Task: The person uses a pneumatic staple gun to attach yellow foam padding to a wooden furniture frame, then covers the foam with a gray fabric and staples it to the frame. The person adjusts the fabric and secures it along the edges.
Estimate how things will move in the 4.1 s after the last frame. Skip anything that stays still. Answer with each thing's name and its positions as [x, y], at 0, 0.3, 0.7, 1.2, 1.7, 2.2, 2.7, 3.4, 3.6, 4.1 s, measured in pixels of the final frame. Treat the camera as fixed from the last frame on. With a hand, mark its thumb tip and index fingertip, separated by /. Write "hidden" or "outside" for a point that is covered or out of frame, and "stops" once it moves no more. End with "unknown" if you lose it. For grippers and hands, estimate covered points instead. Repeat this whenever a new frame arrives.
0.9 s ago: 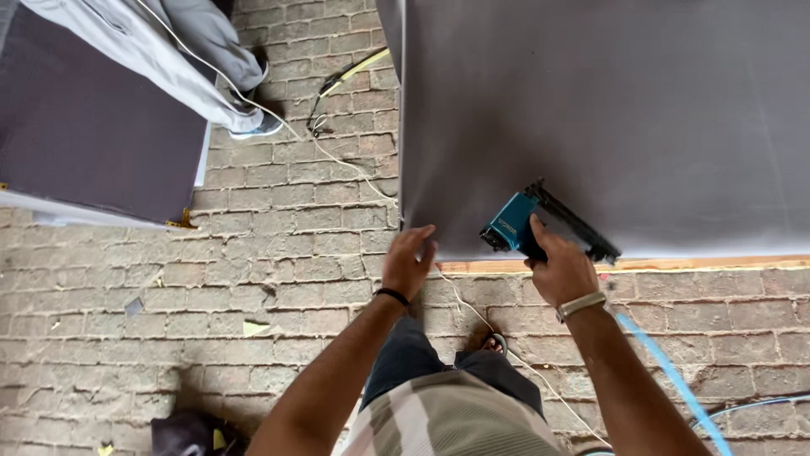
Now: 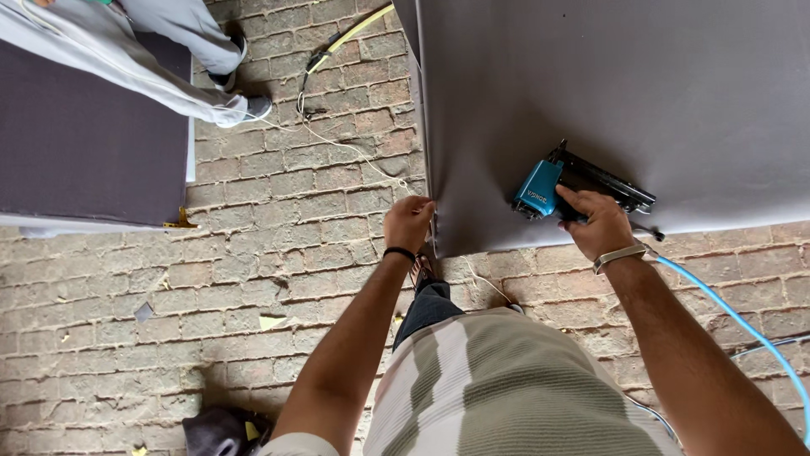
blue pneumatic staple gun: [576, 191] [568, 206] stops
gray fabric sheet: [614, 108] [606, 107] [597, 114] [591, 124] [590, 113] [595, 96] [587, 107] [583, 124] [581, 129] [542, 152]
left hand: [432, 205]/[429, 202] [438, 193]/[433, 195] [449, 202]/[442, 203] [447, 219]/[445, 219] [437, 235]/[439, 229] [436, 233]/[437, 229] [429, 235]/[434, 229] [435, 231]/[442, 222] [433, 226]/[442, 226] [434, 248]/[430, 247]
right hand: [559, 225]/[557, 188] [476, 231]/[476, 216] [447, 224]/[449, 217] [445, 235]/[453, 231] [445, 240]/[449, 233] [445, 239]/[447, 230] [442, 240]/[447, 232] [441, 251]/[454, 245] [440, 248]/[457, 239] [433, 266]/[443, 265]

